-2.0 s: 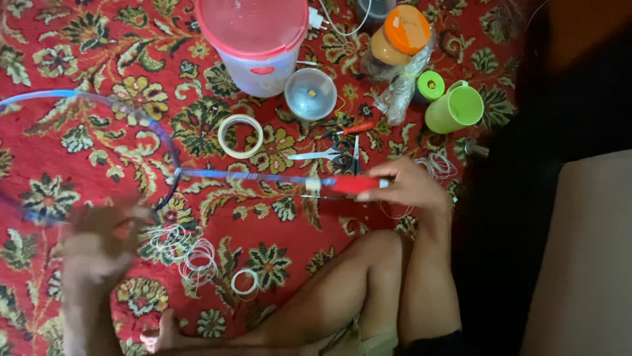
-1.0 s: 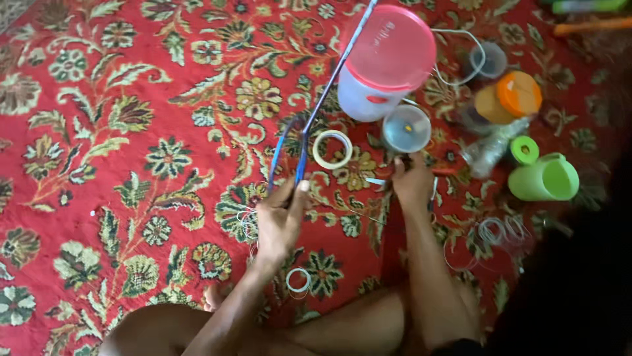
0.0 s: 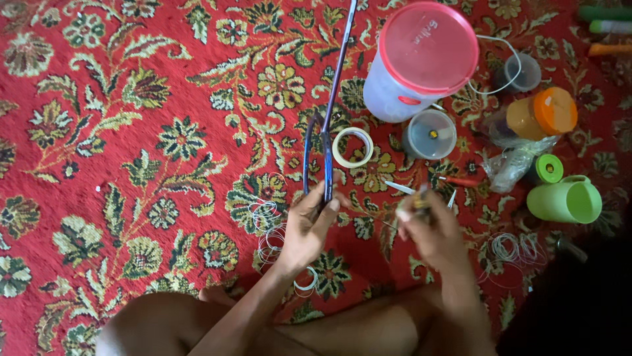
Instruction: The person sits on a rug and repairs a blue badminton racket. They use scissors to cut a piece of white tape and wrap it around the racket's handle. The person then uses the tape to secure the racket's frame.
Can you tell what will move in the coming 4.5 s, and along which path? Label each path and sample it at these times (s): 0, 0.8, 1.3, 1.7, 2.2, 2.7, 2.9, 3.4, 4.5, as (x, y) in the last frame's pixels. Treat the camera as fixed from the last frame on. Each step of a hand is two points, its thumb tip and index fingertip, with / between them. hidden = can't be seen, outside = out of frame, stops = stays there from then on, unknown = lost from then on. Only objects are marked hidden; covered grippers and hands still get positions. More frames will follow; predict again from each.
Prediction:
blue badminton racket with red grip: (326, 131) (356, 126) (368, 128) (362, 124) (380, 139) (332, 102) (303, 87) (298, 78) (312, 91)
black and yellow pliers: (422, 205) (381, 187) (389, 202) (397, 200) (394, 199) (328, 223) (287, 249) hidden hidden
round coil of white string: (273, 245) (273, 245) (273, 245) (273, 245) (273, 245) (273, 245) (273, 245) (302, 226) (273, 147)
loose tangle of white string: (263, 215) (263, 215) (263, 215) (263, 215) (263, 215) (291, 207) (303, 203) (337, 194) (318, 171)
left hand: (336, 200)/(340, 174) (334, 195)/(342, 179) (346, 202)/(353, 204) (345, 199)/(351, 180) (346, 204)/(361, 187) (301, 179)/(308, 172) (287, 172)/(293, 152) (286, 166)/(291, 145) (302, 172)/(305, 150)
right hand: (403, 216)/(402, 214) (392, 196)/(372, 162) (399, 211)/(383, 177) (402, 203)/(391, 180) (404, 202)/(388, 177) (336, 230)/(321, 204) (283, 261)/(276, 236) (296, 242)/(301, 220) (304, 239)/(300, 237)

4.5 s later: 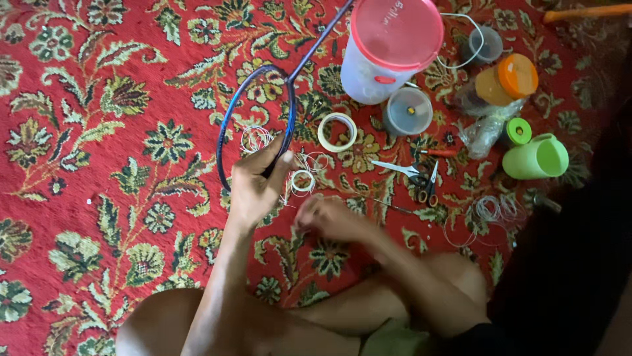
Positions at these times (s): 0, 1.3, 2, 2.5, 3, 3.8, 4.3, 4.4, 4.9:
blue badminton racket with red grip: (292, 77) (323, 120) (334, 133) (340, 138) (338, 142) (341, 142) (344, 143) (349, 146) (344, 139)
black and yellow pliers: hidden (352, 201) (349, 196) (352, 195) (349, 199) (347, 204) (354, 206) (357, 206) (365, 200)
left hand: (291, 156)/(292, 135) (316, 191)/(318, 167) (328, 202)/(328, 179) (330, 202)/(335, 181) (326, 206)/(333, 187) (330, 208)/(335, 190) (332, 213)/(335, 190) (331, 211)/(338, 193) (330, 207)/(333, 184)
right hand: (301, 224)/(296, 223) (360, 206)/(343, 184) (360, 200)/(342, 176) (367, 200)/(344, 180) (361, 198)/(341, 190) (361, 201)/(342, 188) (352, 212)/(336, 201) (353, 214)/(334, 205) (362, 212)/(348, 204)

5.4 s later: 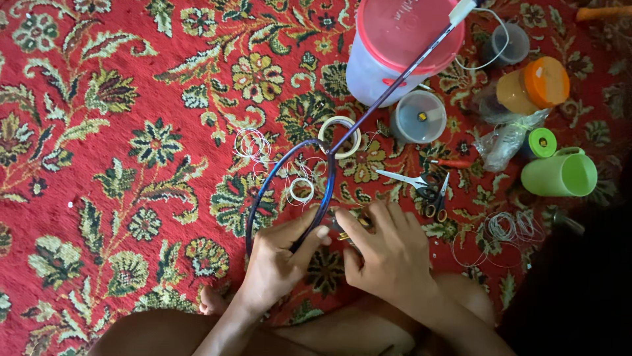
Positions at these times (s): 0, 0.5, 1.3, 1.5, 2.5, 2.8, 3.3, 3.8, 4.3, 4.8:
blue badminton racket with red grip: (332, 152) (330, 155) (335, 159) (334, 159) (334, 160) (332, 161) (333, 161) (348, 169) (333, 159) (334, 162)
black and yellow pliers: (348, 228) (344, 231) (344, 235) (344, 236) (341, 235) (338, 236) (343, 243) (344, 244) (339, 234) (339, 237)
left hand: (324, 232)/(326, 201) (325, 236)/(330, 210) (326, 239)/(331, 213) (326, 240)/(328, 214) (324, 240)/(328, 210) (325, 243)/(325, 213) (324, 243)/(329, 246) (325, 249)/(338, 249) (322, 238)/(329, 210) (324, 240)/(331, 217)
right hand: (359, 239)/(341, 212) (359, 236)/(339, 214) (358, 241)/(341, 220) (357, 247)/(341, 221) (354, 239)/(342, 221) (343, 240)/(343, 231) (337, 248)/(327, 254) (338, 256)/(307, 240) (349, 243)/(340, 217) (347, 240)/(342, 225)

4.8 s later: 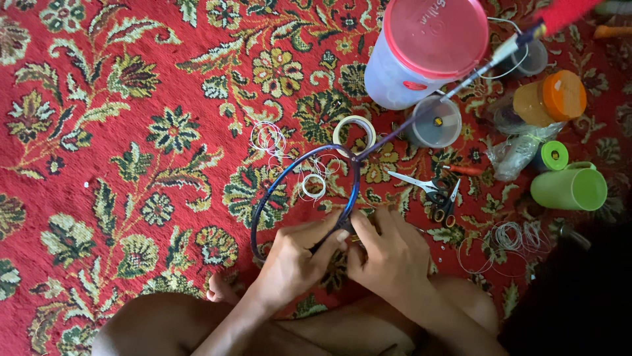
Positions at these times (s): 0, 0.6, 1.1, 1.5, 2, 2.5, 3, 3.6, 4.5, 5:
blue badminton racket with red grip: (357, 158) (364, 158) (358, 152) (355, 151) (352, 147) (351, 150) (350, 152) (349, 154) (358, 153) (343, 144)
black and yellow pliers: (354, 232) (367, 239) (373, 231) (368, 234) (375, 222) (362, 218) (361, 218) (357, 219) stops
left hand: (343, 234)/(349, 212) (345, 245)/(359, 214) (339, 244)/(353, 225) (339, 236)/(345, 249) (340, 229)/(351, 219) (343, 224)/(352, 221) (341, 226)/(351, 212) (339, 228)/(347, 202) (345, 227)/(356, 232) (339, 226)/(349, 215)
right hand: (363, 236)/(359, 221) (359, 245)/(357, 250) (374, 247)/(374, 213) (381, 241)/(361, 211) (391, 214)/(373, 202) (373, 230)/(358, 206) (374, 226)/(356, 204) (370, 226)/(352, 204) (360, 239)/(346, 234) (370, 232)/(355, 204)

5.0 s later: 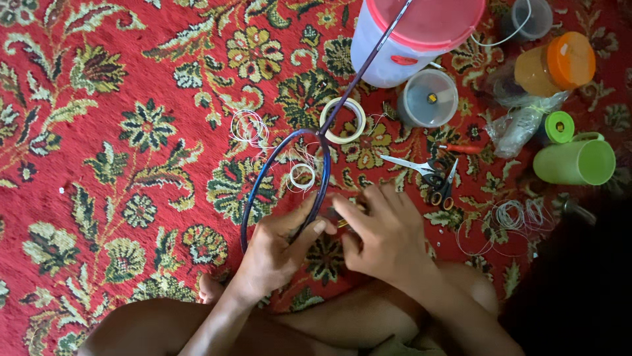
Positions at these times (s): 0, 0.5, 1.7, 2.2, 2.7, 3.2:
blue badminton racket with red grip: (322, 133) (320, 135) (325, 145) (328, 141) (343, 147) (365, 154)
black and yellow pliers: (344, 219) (338, 221) (337, 225) (347, 228) (351, 230) (361, 232)
left hand: (321, 225)/(333, 212) (322, 227)/(325, 193) (324, 230)/(333, 211) (326, 235)/(340, 233) (328, 240)/(344, 240) (327, 245)/(341, 207)
right hand: (357, 227)/(339, 199) (350, 227)/(335, 201) (341, 230)/(334, 209) (344, 240)/(329, 247) (353, 250)/(316, 240) (369, 255)/(340, 242)

